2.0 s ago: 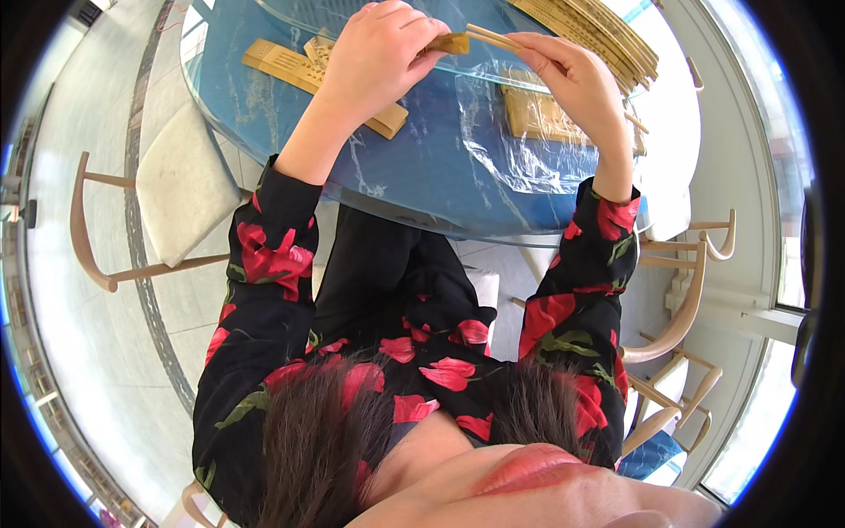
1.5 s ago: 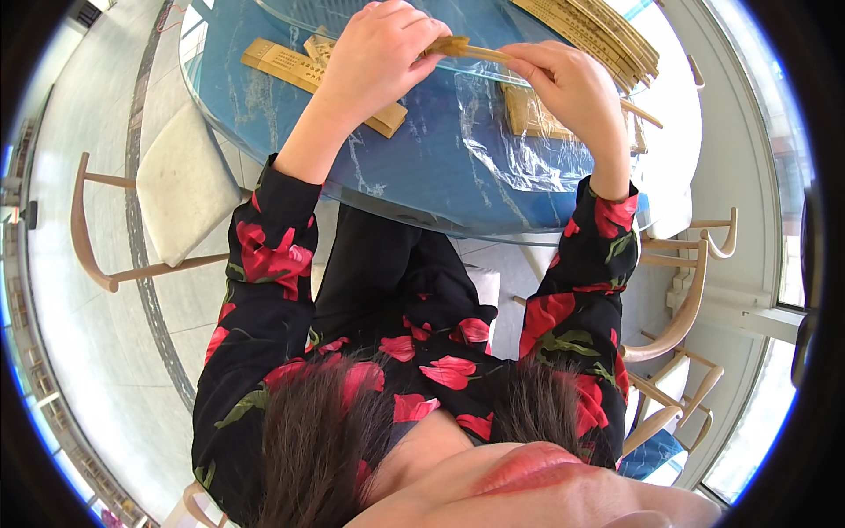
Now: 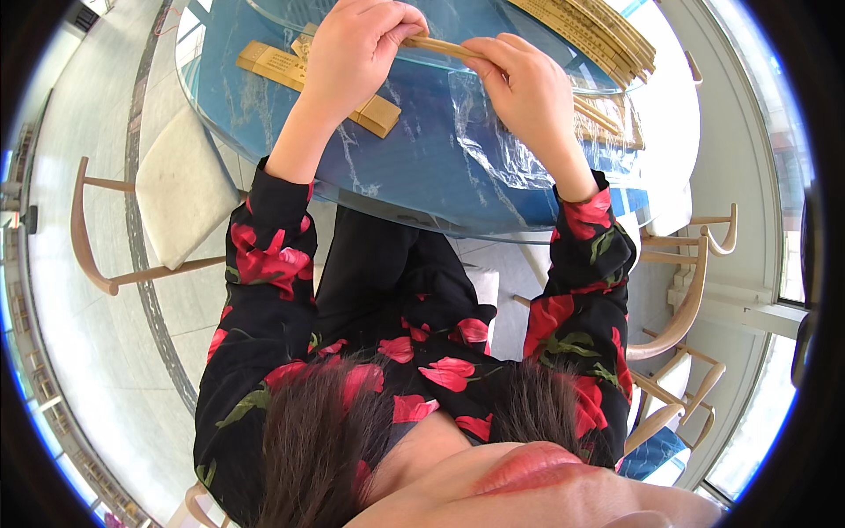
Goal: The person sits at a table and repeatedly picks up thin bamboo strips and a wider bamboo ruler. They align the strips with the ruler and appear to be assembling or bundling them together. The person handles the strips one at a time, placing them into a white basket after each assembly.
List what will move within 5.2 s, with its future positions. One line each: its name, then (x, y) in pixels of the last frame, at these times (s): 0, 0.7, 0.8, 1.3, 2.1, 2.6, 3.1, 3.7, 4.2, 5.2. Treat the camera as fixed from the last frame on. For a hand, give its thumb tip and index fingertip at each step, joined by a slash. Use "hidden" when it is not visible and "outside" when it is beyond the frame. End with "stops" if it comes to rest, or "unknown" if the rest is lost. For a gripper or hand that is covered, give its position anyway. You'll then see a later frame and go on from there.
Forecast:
printed kraft paper chopstick sleeve: (350, 46) (365, 29) (364, 30) (396, 7) (375, 1) outside (359, 14) (314, 27) (365, 37) (356, 46)
pair of bamboo chopsticks: (508, 67) (510, 64) (510, 65) (513, 61) (452, 57) (360, 44) (429, 93) (394, 83) (422, 92) hidden
left hand: (416, 26)/(420, 29) (403, 10)/(406, 4) (400, 18)/(404, 14) (450, 3)/(440, 1) outside outside (368, 12)/(412, 15) (321, 23)/(353, 2) (345, 21)/(395, 16) (336, 24)/(369, 16)
right hand: (471, 60)/(468, 51) (479, 52)/(473, 44) (478, 52)/(475, 45) (487, 45)/(468, 16) (452, 62)/(473, 54) (437, 92)/(442, 115) (431, 89)/(421, 115) (422, 118)/(418, 130) (421, 103)/(425, 124) (408, 119)/(410, 123)

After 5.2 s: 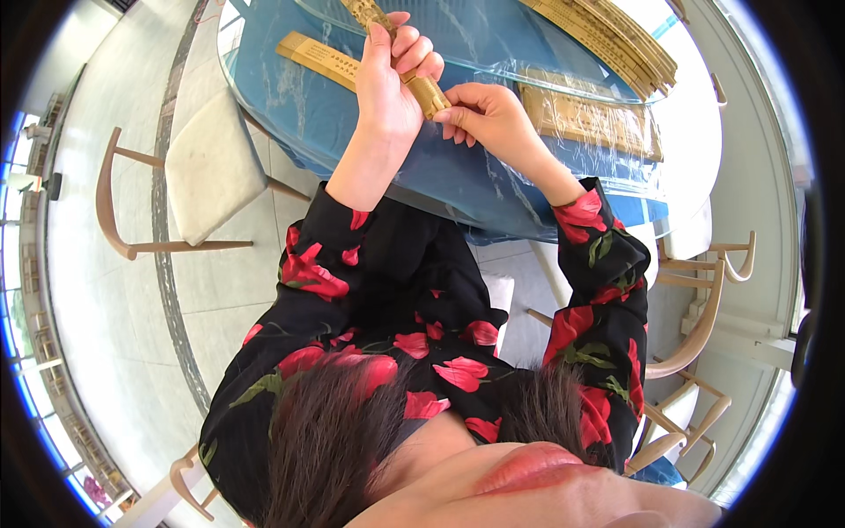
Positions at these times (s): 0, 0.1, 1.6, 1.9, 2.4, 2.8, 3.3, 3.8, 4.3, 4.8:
printed kraft paper chopstick sleeve: (389, 42) (396, 41) (623, 43) (619, 44) (624, 38) hidden hidden hidden hidden hidden
printed kraft paper chopstick sleeve: (343, 67) (343, 67) (343, 67) (352, 77) (353, 79) (353, 81) (356, 84) (373, 70) (347, 83) (351, 87)
left hand: (372, 21)/(403, 15) (383, 23)/(412, 21) (417, 94)/(422, 76) (382, 88)/(390, 73) (384, 72)/(382, 67) (386, 71)/(384, 68) (395, 81)/(394, 71) (359, 66)/(391, 38) (416, 87)/(435, 59) (414, 97)/(434, 69)
right hand: (434, 113)/(436, 118) (435, 113)/(438, 120) (628, 65)/(632, 41) (618, 59)/(628, 41) (621, 49)/(637, 42) (421, 71)/(424, 56) (429, 91)/(426, 85) (450, 70)/(449, 71) (450, 73)/(445, 72) (444, 90)/(439, 93)

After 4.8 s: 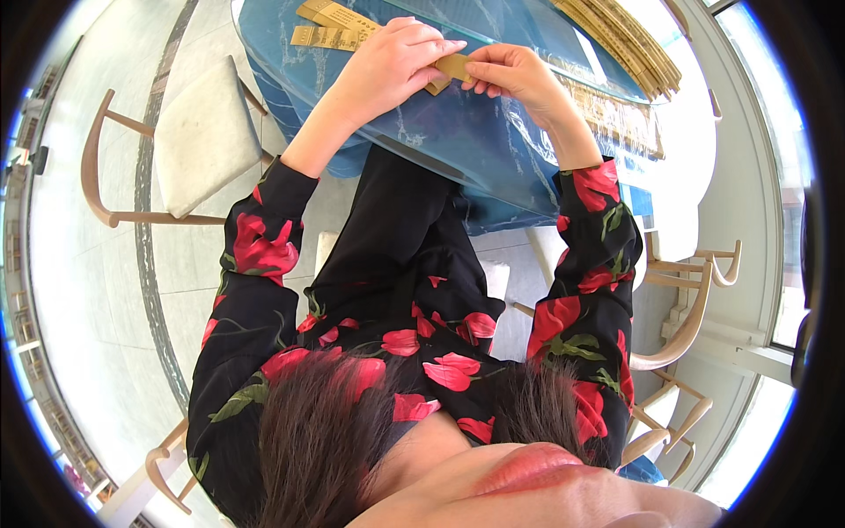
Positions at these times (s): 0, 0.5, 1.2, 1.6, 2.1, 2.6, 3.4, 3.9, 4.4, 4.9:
printed kraft paper chopstick sleeve: (383, 46) (378, 45) (354, 57) (359, 58) (355, 58) (361, 48) (372, 42) stops
pair of bamboo chopsticks: hidden hidden hidden hidden hidden outside (493, 34) (493, 31) (522, 37) (521, 34)
left hand: (437, 70)/(462, 44) (440, 77)/(457, 53) (441, 78)/(447, 52) (447, 81)/(454, 55) (445, 80)/(453, 55) (451, 64)/(458, 37) (451, 35)/(459, 16) (454, 47)/(450, 18) (458, 51)/(460, 26) (446, 47)/(449, 21)
right hand: (468, 66)/(461, 70) (460, 72)/(462, 72) (478, 26)/(481, 19) outside outside (613, 17)/(604, 9) (547, 49)/(540, 44) (499, 41)/(493, 32) (523, 44)/(522, 47) (522, 41)/(516, 35)

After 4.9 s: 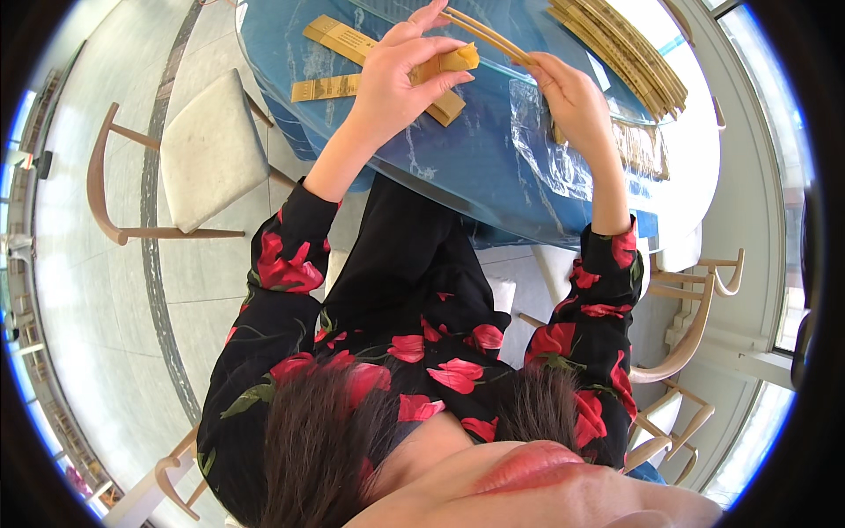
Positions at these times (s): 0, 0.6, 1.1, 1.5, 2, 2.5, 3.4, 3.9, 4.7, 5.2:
printed kraft paper chopstick sleeve: (385, 78) (388, 81) (360, 76) (365, 70) (380, 66) (371, 54) (379, 15) (296, 20) (411, 38) (402, 39)
pair of bamboo chopsticks: (531, 61) (532, 67) (552, 84) (549, 91) (531, 100) (530, 94) (481, 86) (436, 63) (478, 93) hidden
left hand: (456, 75)/(460, 48) (461, 77)/(463, 49) (447, 62)/(441, 37) (453, 74)/(447, 47) (464, 94)/(469, 72) (450, 61)/(452, 60) (384, 3)/(406, 16) (275, 12)/(299, 11) (403, 23)/(436, 30) (399, 30)/(431, 35)
right hand: (531, 67)/(525, 59) (530, 70)/(523, 67) (539, 84)/(524, 65) (537, 89)/(526, 75) (512, 97)/(505, 88) (507, 89)/(504, 76) (491, 92)/(477, 108) (496, 84)/(496, 115) (472, 106)/(463, 121) (468, 105)/(464, 110)

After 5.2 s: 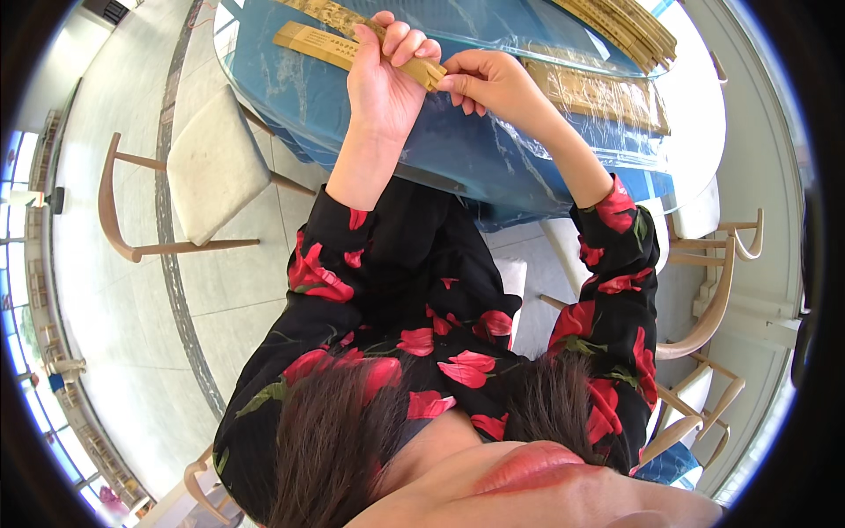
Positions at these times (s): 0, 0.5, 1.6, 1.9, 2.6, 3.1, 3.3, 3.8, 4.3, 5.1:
printed kraft paper chopstick sleeve: (359, 29) (356, 28) (619, 20) (607, 5) hidden hidden hidden hidden hidden hidden
printed kraft paper chopstick sleeve: (345, 53) (345, 53) (345, 53) (345, 53) (345, 53) (356, 59) (352, 60) (347, 52) (311, 76) (300, 71)
left hand: (354, 21)/(385, 19) (356, 24)/(385, 28) (484, 67)/(491, 60) (483, 90)/(490, 72) (382, 72)/(399, 60) (388, 78)/(401, 61) (388, 79)/(392, 62) (382, 67)/(384, 57) (398, 67)/(387, 43) (407, 78)/(403, 47)
right hand: (438, 81)/(436, 88) (430, 88)/(430, 93) (648, 45)/(643, 18) (636, 27)/(634, 13) (511, 20)/(505, 12) (451, 66)/(440, 58) (447, 72)/(436, 63) (432, 86)/(420, 73) outside outside

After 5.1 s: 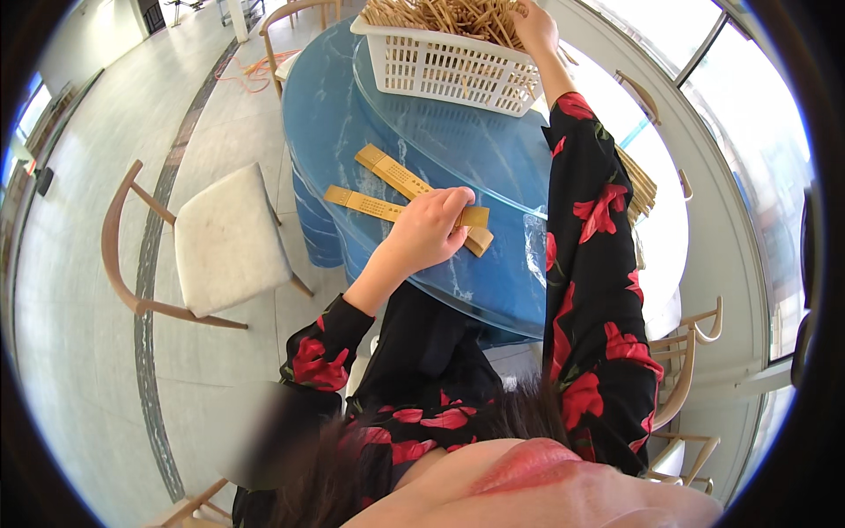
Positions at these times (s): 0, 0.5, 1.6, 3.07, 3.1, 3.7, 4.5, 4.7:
printed kraft paper chopstick sleeve: (405, 213) (401, 214) (416, 215) (429, 224) (431, 224) (433, 227) (447, 231) (444, 231)
pair of bamboo chopsticks: hidden (543, 21) (553, 176) (554, 180) (554, 181) (541, 189) (551, 183) (558, 182)
left hand: (463, 226)/(469, 202) (458, 224)/(464, 204) (470, 181)/(471, 176) (485, 202)/(489, 204) (486, 204)/(490, 206) (488, 208)/(497, 204) (495, 220)/(500, 220) (489, 213)/(497, 218)
right hand: (506, 10)/(516, 3) (543, 1)/(544, 3) (624, 166)/(611, 156) (629, 160)/(626, 162) (628, 160)/(624, 162) (609, 158)/(604, 160) (579, 155)/(562, 164) (583, 154)/(567, 163)

